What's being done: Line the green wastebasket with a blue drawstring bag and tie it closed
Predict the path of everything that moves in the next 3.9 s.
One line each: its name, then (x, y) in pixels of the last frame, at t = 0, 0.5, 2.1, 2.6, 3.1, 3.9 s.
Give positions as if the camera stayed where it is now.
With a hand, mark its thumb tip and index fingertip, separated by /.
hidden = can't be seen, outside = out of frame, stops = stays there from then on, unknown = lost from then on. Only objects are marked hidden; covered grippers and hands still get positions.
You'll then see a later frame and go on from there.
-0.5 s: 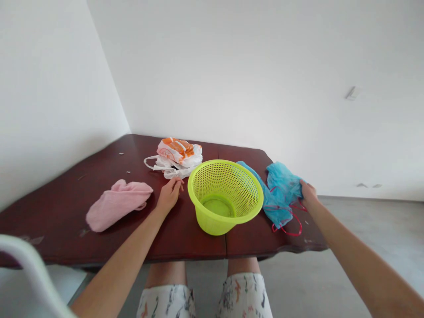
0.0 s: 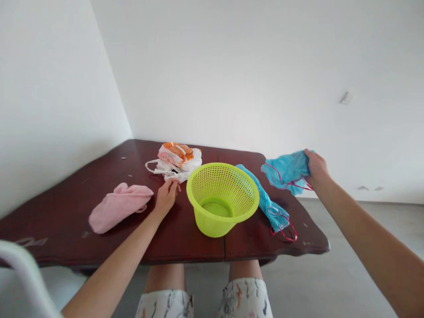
blue plastic bag with red drawstring: (288, 170) (265, 142) (217, 133) (228, 112) (250, 139) (236, 205)
left hand: (176, 180)/(178, 184) (258, 178)/(249, 152) unknown

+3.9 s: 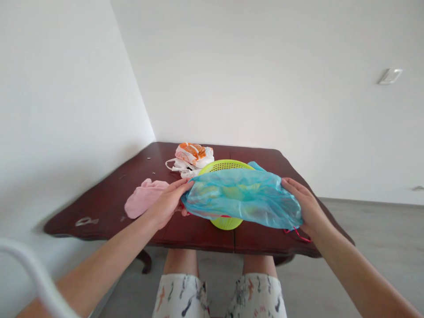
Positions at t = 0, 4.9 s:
left hand: (198, 181)/(195, 185) (234, 218)/(219, 210)

